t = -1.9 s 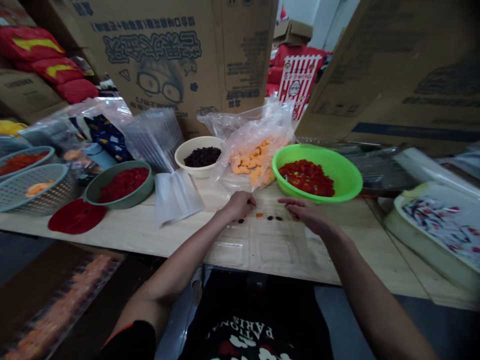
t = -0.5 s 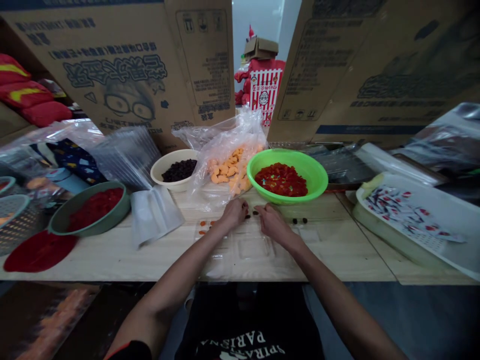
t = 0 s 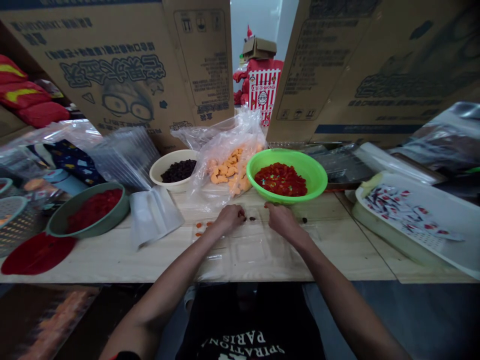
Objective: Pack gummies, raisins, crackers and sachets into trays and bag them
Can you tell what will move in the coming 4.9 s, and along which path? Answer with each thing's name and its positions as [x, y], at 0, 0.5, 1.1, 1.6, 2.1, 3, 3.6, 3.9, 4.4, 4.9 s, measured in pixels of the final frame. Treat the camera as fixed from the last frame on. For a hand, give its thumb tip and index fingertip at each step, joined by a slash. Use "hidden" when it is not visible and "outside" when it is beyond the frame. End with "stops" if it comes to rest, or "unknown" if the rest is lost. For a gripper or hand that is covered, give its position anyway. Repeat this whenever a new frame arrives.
handful of red gummies: hidden hidden hidden [289, 176] [315, 175] [296, 213] [304, 212] [301, 219] [301, 219] hidden
left hand: [242, 217]/[244, 217] [240, 212]/[243, 212] [255, 210]/[257, 206] [284, 217]/[287, 219] [255, 215]/[263, 211] [280, 222]/[281, 224] [280, 218]/[278, 218] [279, 216]/[281, 215] [262, 212]/[264, 212] [247, 227]/[251, 226]
right hand: [274, 214]/[267, 208] [260, 213]/[254, 208] [282, 191]/[275, 182] [288, 184]/[286, 180] [310, 173]/[311, 172] [296, 214]/[289, 213] [309, 215]/[301, 215] [314, 219]/[302, 215] [324, 227]/[312, 216] [295, 224]/[290, 209]

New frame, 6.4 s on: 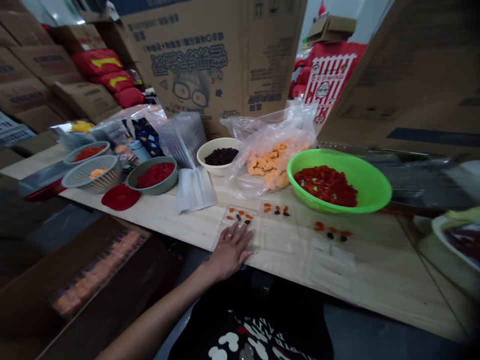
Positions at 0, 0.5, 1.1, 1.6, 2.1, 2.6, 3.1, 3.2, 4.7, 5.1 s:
clear plastic tray: [234, 232] [238, 229] [244, 232] [240, 229] stops
white and red sachet: hidden hidden [272, 211] [213, 198] [242, 198] [250, 229] [250, 223] stops
white and red sachet: hidden hidden hidden hidden hidden hidden [297, 215] [295, 219] [291, 226] [291, 226]
white and red sachet: hidden hidden hidden hidden hidden hidden hidden hidden [330, 236] [364, 248]
left hand: [249, 252]/[251, 233] [238, 213]/[243, 213] [247, 206]/[246, 212] [208, 191]/[209, 193] [222, 215]/[224, 216] [242, 249]/[244, 229] [215, 210]/[215, 211] [214, 211]/[214, 210] [275, 227]/[285, 227] [278, 220]/[279, 221]

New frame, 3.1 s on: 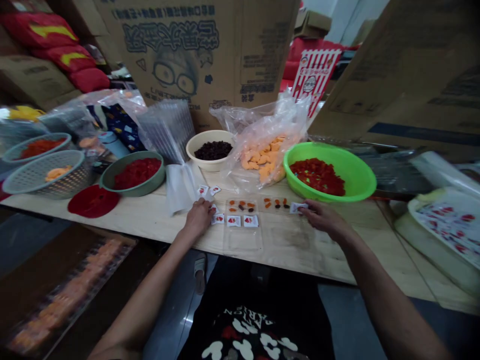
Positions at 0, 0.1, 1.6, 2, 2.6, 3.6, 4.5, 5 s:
white and red sachet: [298, 208] [295, 211] [292, 217] stops
white and red sachet: hidden hidden [330, 225] [360, 234] [369, 235] hidden hidden hidden
left hand: [213, 209]/[212, 210] [212, 210]/[211, 209] [277, 221]/[286, 221] [279, 214]/[280, 215] [201, 190]/[198, 188] [341, 270]/[332, 240] [304, 237]/[309, 218] [233, 239]/[237, 221]
right hand: [299, 209]/[299, 214] [299, 213]/[299, 218] [335, 227]/[327, 213] [355, 231]/[355, 222] [378, 236]/[370, 229] [339, 257]/[337, 238] [326, 198]/[314, 182] unknown

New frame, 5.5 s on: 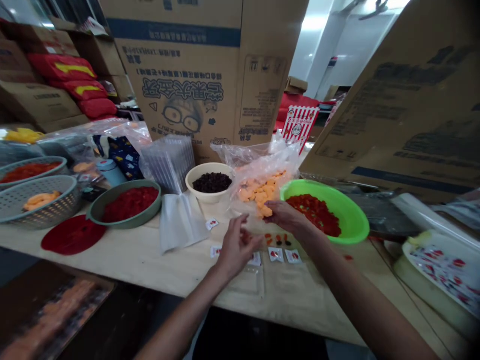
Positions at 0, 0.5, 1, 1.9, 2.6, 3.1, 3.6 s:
orange cracker: hidden [227, 251] [234, 282] [231, 272] stops
orange cracker: [265, 210] [260, 255] [246, 276] stops
orange cracker: hidden hidden hidden hidden [245, 189] [276, 228] [283, 262]
orange cracker: hidden hidden hidden hidden [269, 199] [339, 270] [288, 281]
left hand: [260, 236]/[249, 217] [233, 248]/[231, 249] [232, 278]/[243, 268] [248, 212]/[251, 212] [252, 191]/[249, 189] [279, 219]/[282, 213] [298, 254]/[300, 246]
right hand: [258, 205]/[262, 209] [263, 252]/[268, 261] [252, 274]/[248, 272] [256, 211]/[254, 207] [263, 197]/[265, 194] [339, 273]/[334, 268] [306, 282]/[295, 267]

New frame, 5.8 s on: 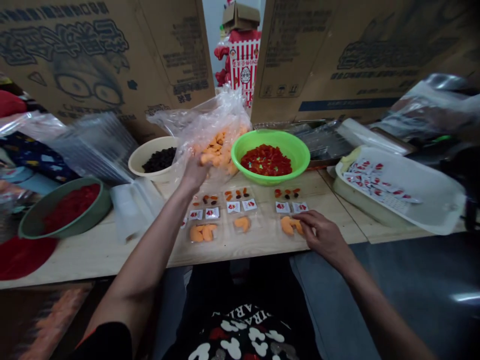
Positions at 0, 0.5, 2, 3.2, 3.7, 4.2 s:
stack of clear plastic lids: hidden hidden hidden [326, 137] [318, 137] [293, 128]
left hand: [219, 165]/[218, 162] [241, 223]/[250, 223] [250, 228]/[249, 209] unknown
right hand: [301, 223]/[290, 218] [259, 210]/[251, 206] [248, 221]/[246, 203] [333, 163]/[327, 156] [328, 145]/[342, 136] [310, 138]/[304, 135]

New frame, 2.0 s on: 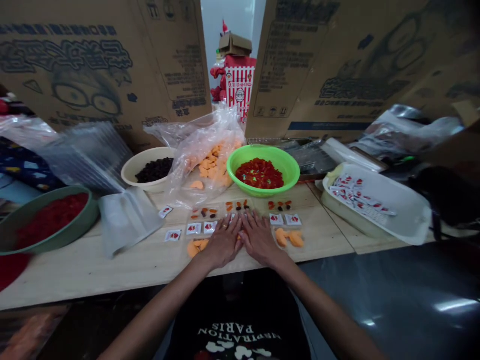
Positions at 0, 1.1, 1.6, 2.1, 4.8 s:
stack of clear plastic lids: hidden [312, 154] [306, 153] [284, 146] [203, 236]
right hand: [242, 232]/[241, 215] [320, 179]/[314, 171] [315, 161]/[326, 154] [299, 156]/[294, 152] [215, 233]/[215, 240]

